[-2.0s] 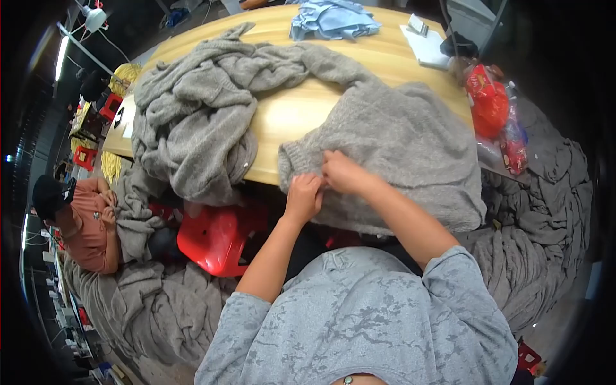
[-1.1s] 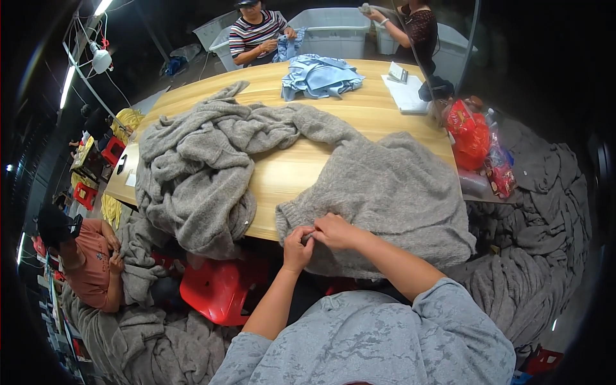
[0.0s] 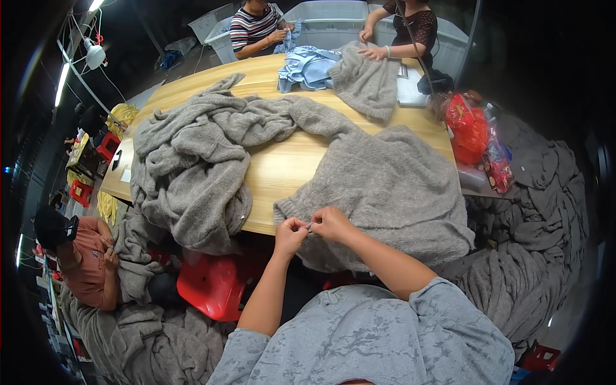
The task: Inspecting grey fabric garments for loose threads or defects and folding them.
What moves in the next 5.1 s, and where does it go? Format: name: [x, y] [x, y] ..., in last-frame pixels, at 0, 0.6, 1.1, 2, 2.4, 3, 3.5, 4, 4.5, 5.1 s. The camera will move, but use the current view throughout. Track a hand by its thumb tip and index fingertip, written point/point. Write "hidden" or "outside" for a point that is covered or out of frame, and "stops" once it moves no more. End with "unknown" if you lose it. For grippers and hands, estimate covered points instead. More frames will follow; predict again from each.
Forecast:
grey knit cardigan: [383, 196] [368, 205] [370, 204] [380, 196] [384, 194] [379, 199] [380, 194] [381, 194] [379, 193] [387, 190]
left hand: [305, 229]/[305, 225] [299, 226]/[296, 222] [328, 241]/[329, 233] [338, 208]/[334, 206] [336, 210]/[333, 209] [336, 227]/[332, 221] [337, 222]/[337, 216] [336, 219]/[335, 211] [336, 216]/[335, 211] [331, 215]/[330, 212]
right hand: [315, 225]/[316, 222] [346, 247]/[350, 240] [372, 229]/[380, 227] [372, 207]/[376, 196] [341, 213]/[345, 211] [349, 214]/[347, 210] [343, 210]/[343, 209] [340, 208]/[340, 211] [341, 213]/[343, 210] [337, 217]/[338, 214]

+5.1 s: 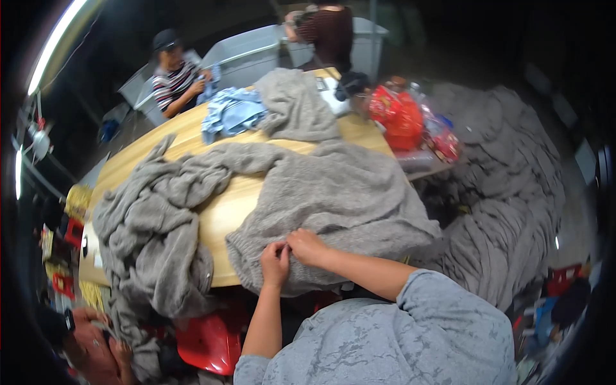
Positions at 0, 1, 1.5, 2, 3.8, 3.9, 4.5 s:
grey knit cardigan: [332, 207] [335, 212] [331, 212] [327, 215] [330, 211] [330, 211] [320, 219]
left hand: [287, 248]/[285, 246] [279, 250]/[278, 249] [283, 248]/[282, 247] [277, 244]/[279, 241] [304, 249]/[305, 245] [305, 249]/[305, 244] [303, 246]/[302, 239]
right hand: [293, 248]/[293, 245] [289, 248]/[288, 245] [293, 246]/[289, 243] [313, 243]/[312, 236] [304, 234]/[304, 231] [305, 235]/[305, 231] [307, 236]/[312, 238]

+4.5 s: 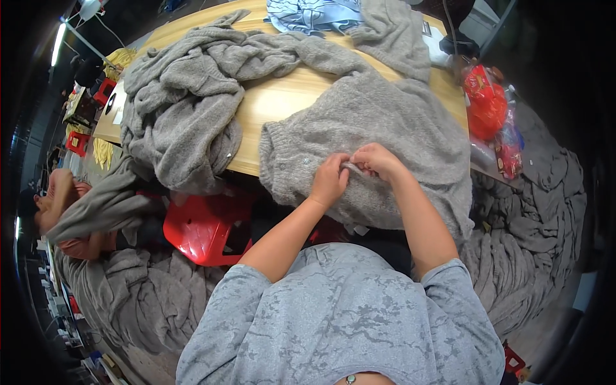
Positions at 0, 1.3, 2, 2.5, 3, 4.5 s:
grey knit cardigan: [375, 149] [374, 150] [397, 157] [411, 176] hidden hidden
left hand: [343, 167]/[346, 160] [344, 165]/[344, 159] [270, 218]/[278, 192] [241, 162]/[241, 150] [268, 153]/[272, 144] [384, 204]/[397, 181]
right hand: [353, 159]/[358, 164] [350, 163]/[350, 163] [313, 205]/[309, 163] [471, 156]/[468, 151] [496, 302]/[497, 306] [427, 135]/[410, 125]

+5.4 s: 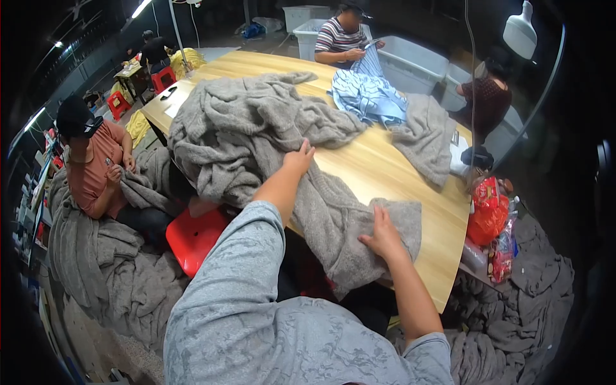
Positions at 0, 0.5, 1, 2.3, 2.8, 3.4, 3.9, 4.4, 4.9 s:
grey knit cardigan: [337, 219] [374, 210] [437, 170] [372, 211] [374, 227] [367, 233] [367, 237] [379, 238] [379, 238]
left hand: [300, 167]/[314, 147] [335, 125]/[334, 123] outside [284, 206]/[286, 164] [295, 187]/[298, 187] [329, 185]/[323, 174] [303, 189]/[312, 186] [368, 227]/[365, 218] [366, 223]/[364, 225]
right hand: [366, 233]/[377, 211] [462, 240]/[464, 233] [505, 214]/[500, 204] [370, 236]/[373, 228] [465, 218]/[467, 221] [412, 211]/[417, 202] [419, 228]/[416, 220] [377, 234]/[384, 225] [372, 225]/[374, 222]

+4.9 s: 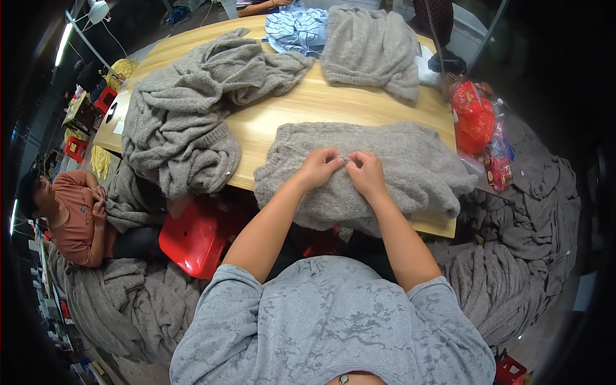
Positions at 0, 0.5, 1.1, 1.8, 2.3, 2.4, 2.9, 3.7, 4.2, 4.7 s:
left hand: [343, 161]/[341, 164] [340, 166]/[337, 165] [277, 172]/[271, 169] [280, 188]/[276, 181] [276, 177]/[274, 168] [276, 174]/[274, 165] [283, 174]/[277, 167] [279, 171]/[278, 171] [278, 167]/[278, 166] [280, 172]/[279, 166]
right hand: [350, 162]/[352, 158] [361, 162]/[355, 161] [288, 131]/[291, 124] [287, 157]/[286, 155] [280, 163]/[283, 163] [281, 162]/[285, 164] [285, 164]/[290, 166] [288, 164]/[289, 167] [288, 162]/[291, 163] [285, 163]/[289, 161]

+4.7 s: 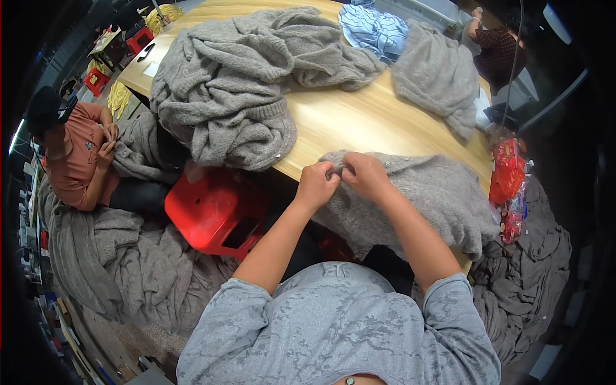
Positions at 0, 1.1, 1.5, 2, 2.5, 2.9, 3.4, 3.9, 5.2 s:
left hand: [336, 172]/[335, 165] [322, 168]/[319, 161] [349, 175]/[353, 166] [352, 172]/[352, 175] [350, 191]/[350, 185] [350, 184]/[354, 178] [350, 176]/[354, 168] stops
right hand: [347, 165]/[351, 165] [388, 196]/[391, 188] [375, 187]/[381, 180] [358, 181]/[363, 177] [365, 178]/[365, 175] [356, 171]/[358, 171] [359, 169]/[360, 172] [363, 175]/[362, 171] [360, 173]/[356, 173]

